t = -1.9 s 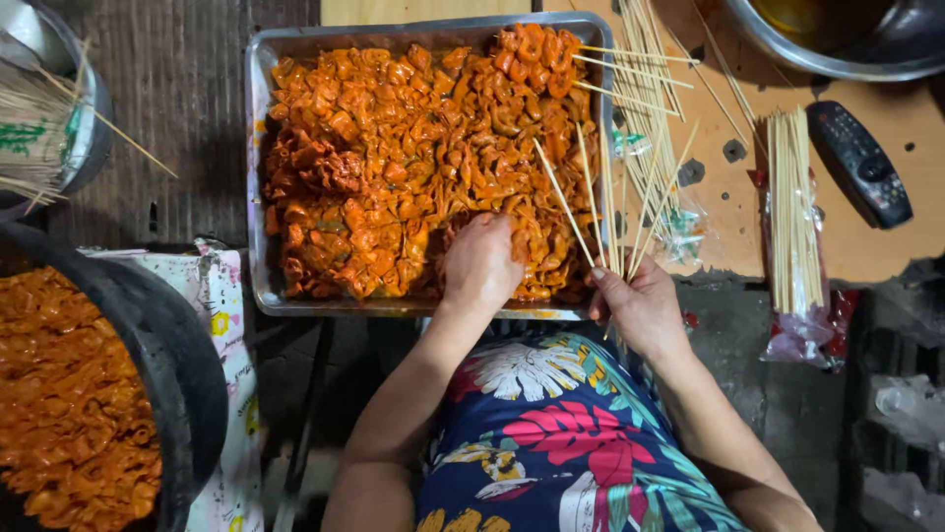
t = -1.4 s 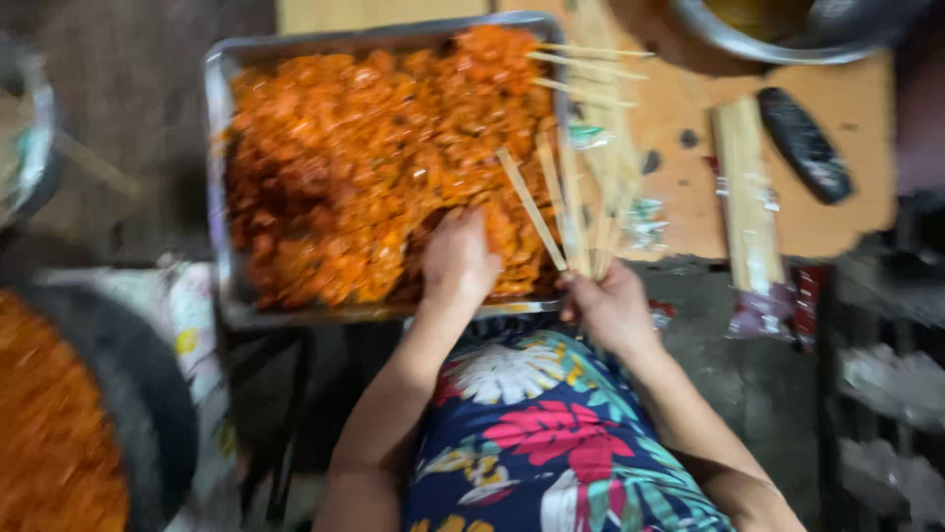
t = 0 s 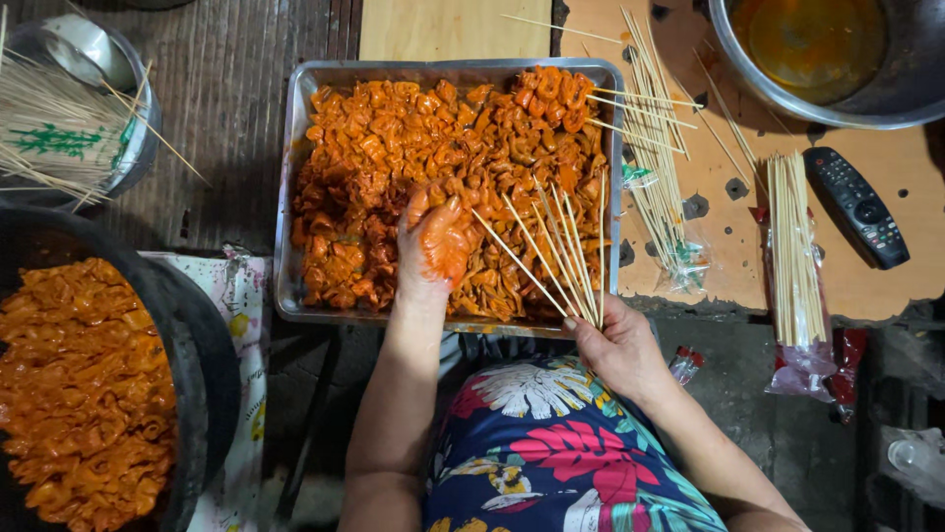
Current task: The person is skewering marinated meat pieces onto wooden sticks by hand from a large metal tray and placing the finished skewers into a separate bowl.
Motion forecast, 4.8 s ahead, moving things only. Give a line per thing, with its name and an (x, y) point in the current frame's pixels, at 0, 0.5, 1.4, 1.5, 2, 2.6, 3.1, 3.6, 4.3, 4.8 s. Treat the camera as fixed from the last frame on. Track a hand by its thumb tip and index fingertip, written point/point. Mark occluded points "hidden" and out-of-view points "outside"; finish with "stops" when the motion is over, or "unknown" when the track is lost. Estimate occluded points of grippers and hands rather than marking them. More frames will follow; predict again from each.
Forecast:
bunch of wooden skewers: (570, 269) (560, 267) (567, 254) (573, 250) (562, 244) (523, 257) (525, 234) (524, 238) (514, 250) (553, 241)
wooden skewer for marinated meat: (521, 265) (515, 270) (520, 253) (522, 250) (513, 245) (477, 266) (472, 247) (475, 249) (469, 262) (495, 240)
left hand: (453, 202)/(452, 181) (452, 214)/(451, 195) (396, 208)/(404, 186) (403, 194)/(403, 187) (406, 179)/(410, 170) (404, 220)/(414, 204) (393, 245)/(373, 207) (410, 212)/(411, 190) (390, 223)/(401, 197) (513, 268)/(516, 248)
right hand: (571, 324)/(568, 320) (561, 324)/(559, 318) (569, 310)/(567, 303) (570, 309)/(570, 303) (563, 305)/(562, 300) (532, 313)/(530, 307) (525, 298)/(522, 294) (523, 295)/(522, 285) (523, 308)/(520, 302) (544, 303)/(542, 303)

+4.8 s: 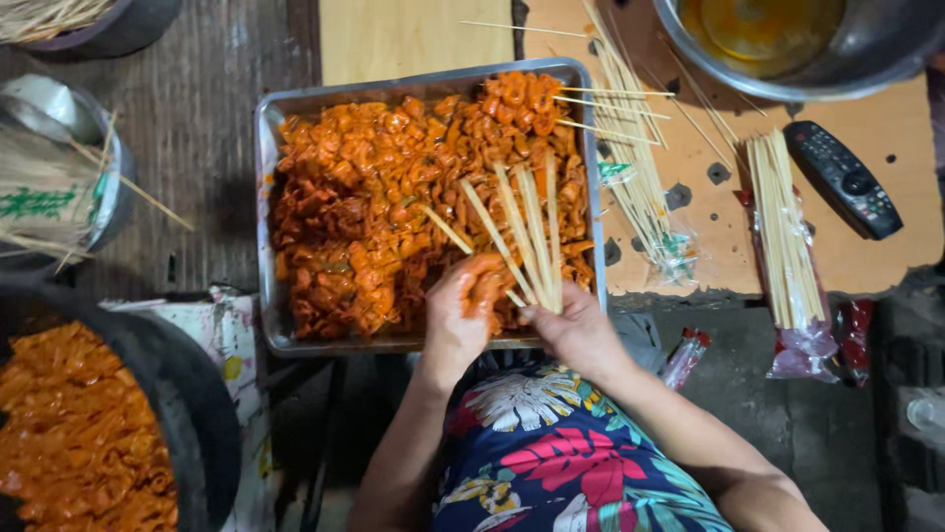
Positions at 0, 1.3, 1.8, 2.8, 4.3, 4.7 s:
bunch of wooden skewers: (532, 248) (596, 250) (567, 252) (595, 249) (532, 259) (541, 245)
wooden skewer for marinated meat: (472, 254) (543, 248) (522, 261) (540, 247) (477, 267) (488, 249)
left hand: (492, 280)/(493, 261) (480, 190)/(490, 177) (471, 236)/(474, 196) (386, 160)/(385, 147) (419, 202)/(425, 182) (420, 212)/(425, 181)
right hand: (529, 311)/(527, 311) (586, 305)/(586, 304) (567, 314)/(564, 308) (592, 312)/(590, 305) (537, 321)/(533, 314) (541, 309)/(538, 298)

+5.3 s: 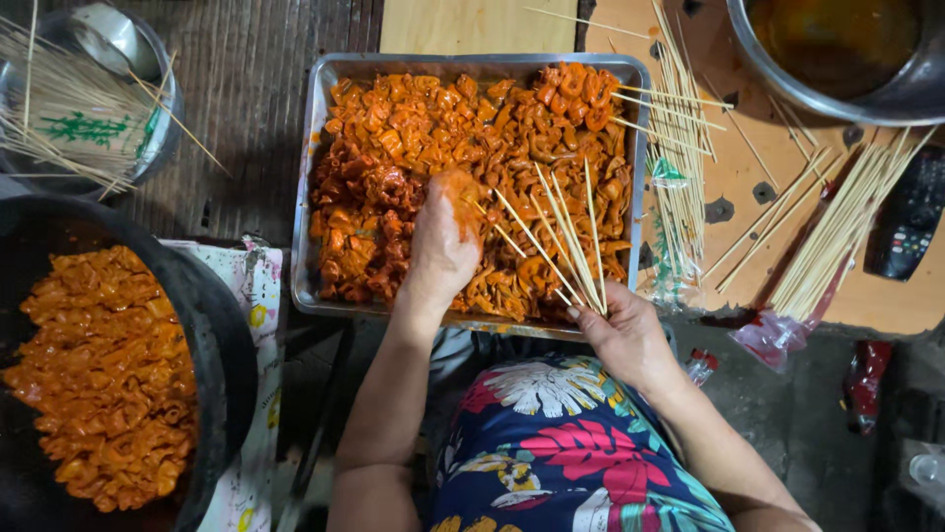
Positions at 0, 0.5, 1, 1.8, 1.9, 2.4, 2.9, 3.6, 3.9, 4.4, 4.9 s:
bunch of wooden skewers: (570, 248) (562, 240) (594, 244) (632, 254) (623, 254) (603, 253) (608, 247) (612, 252) (582, 244) (551, 250) (538, 232)
wooden skewer for marinated meat: (523, 254) (517, 260) (540, 261) (576, 251) (566, 255) (552, 256) (547, 243) (556, 249) (524, 252) (498, 266) (492, 261)
left hand: (463, 216)/(466, 176) (461, 220)/(471, 198) (494, 250)/(500, 215) (505, 204)/(511, 187) (504, 200)/(512, 179) (498, 196)/(494, 183) (520, 245)/(522, 230) (415, 163)/(411, 157) (410, 187)/(424, 172) (423, 201)/(423, 178) (430, 216)/(440, 197)
right hand: (575, 314)/(569, 301) (555, 304)/(553, 301) (583, 312)/(578, 306) (620, 312)/(617, 306) (612, 315)/(608, 309) (593, 315)/(591, 311) (595, 311)/(595, 304) (607, 313)/(603, 303) (574, 310)/(572, 309) (548, 314)/(549, 315) (538, 302)/(536, 300)

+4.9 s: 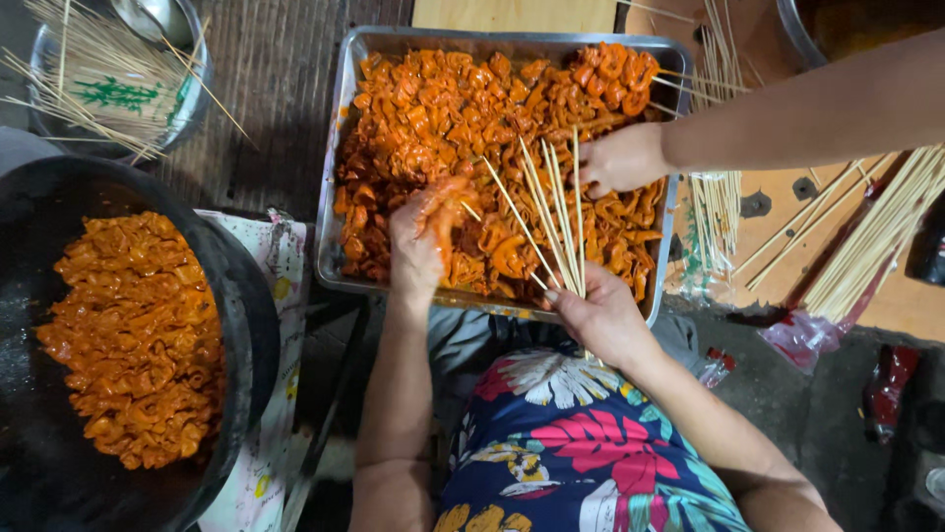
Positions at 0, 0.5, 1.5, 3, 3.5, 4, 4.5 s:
bunch of wooden skewers: (557, 225) (565, 236) (559, 243) (566, 204) (591, 247) (861, 265) (822, 225)
wooden skewer for marinated meat: (508, 251) (517, 255) (516, 267) (525, 241) (555, 266) (795, 207) (752, 172)
left hand: (449, 202)/(460, 184) (472, 222)/(490, 219) (442, 214)/(454, 186) (501, 179)/(493, 165) (470, 168)/(481, 157) (450, 201)/(464, 190) (448, 230)/(443, 221)
right hand: (552, 295)/(550, 293) (552, 298)/(554, 294) (558, 309)/(554, 303) (545, 266)/(546, 264) (590, 302)/(585, 310) (789, 321)/(773, 324) (765, 282)/(750, 294)

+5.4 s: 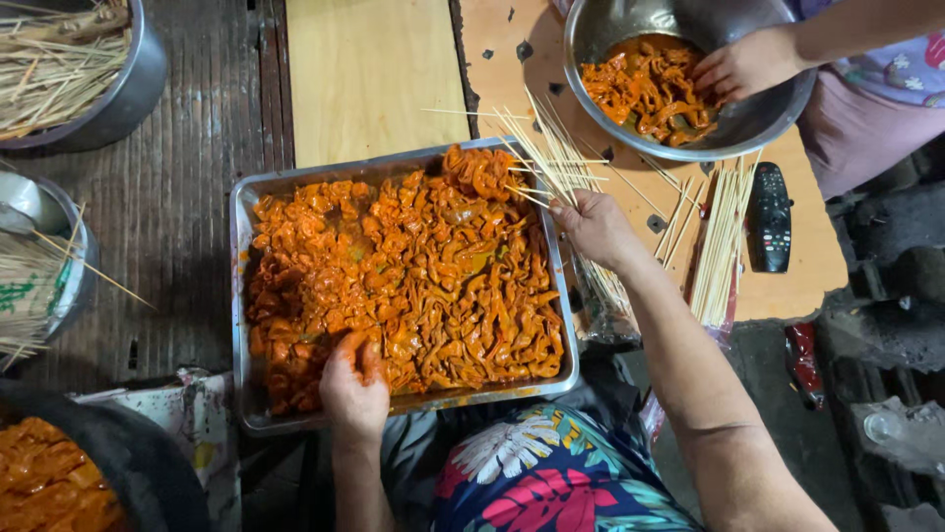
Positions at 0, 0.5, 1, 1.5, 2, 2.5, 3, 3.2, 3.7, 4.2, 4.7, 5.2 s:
bunch of wooden skewers: (549, 157) (521, 173) (524, 192) (558, 189) (572, 282) (508, 316) (491, 321) (490, 319) (484, 319) (479, 298) (510, 297) (505, 303)
wooden skewer for marinated meat: (495, 177) (483, 184) (495, 205) (515, 216) stops
left hand: (370, 345)/(359, 334) (376, 348)/(365, 330) (386, 341)/(376, 327) (446, 273)/(454, 249) (434, 253)/(438, 238) (394, 270)/(389, 259) (383, 277)/(390, 270) (381, 282)/(385, 274) (397, 297)/(390, 284) (323, 271)/(318, 262) (320, 250)/(325, 241) (345, 263)/(344, 252)
right hand: (554, 206)/(555, 216) (552, 208)/(552, 207) (549, 242)/(545, 234) (586, 234)/(585, 222) (574, 336)/(559, 330) (511, 367)/(511, 372) (507, 374)/(504, 374) (504, 372)/(502, 377) (498, 372)/(494, 374) (489, 352)/(485, 350) (518, 348)/(511, 344) (514, 360)/(511, 360)

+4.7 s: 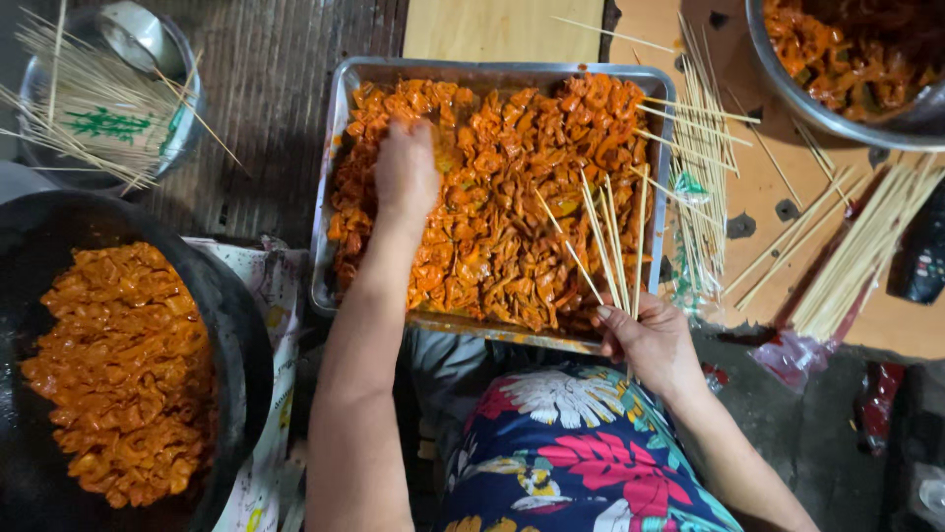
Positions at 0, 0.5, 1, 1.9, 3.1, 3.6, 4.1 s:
bunch of wooden skewers: (611, 254) (602, 259) (602, 261) (567, 247) (544, 247) (539, 257) (535, 255)
left hand: (419, 161)/(426, 152) (440, 180)/(442, 168) (420, 181)/(424, 177) (459, 190)/(456, 175) (458, 206)/(460, 196) (443, 205)/(441, 179) (469, 248)/(480, 217)
right hand: (605, 308)/(598, 303) (598, 318)/(592, 318) (598, 319)/(593, 319) (560, 307)/(555, 307) (539, 302)/(533, 295) (548, 312)/(542, 310) (545, 317)/(542, 326)

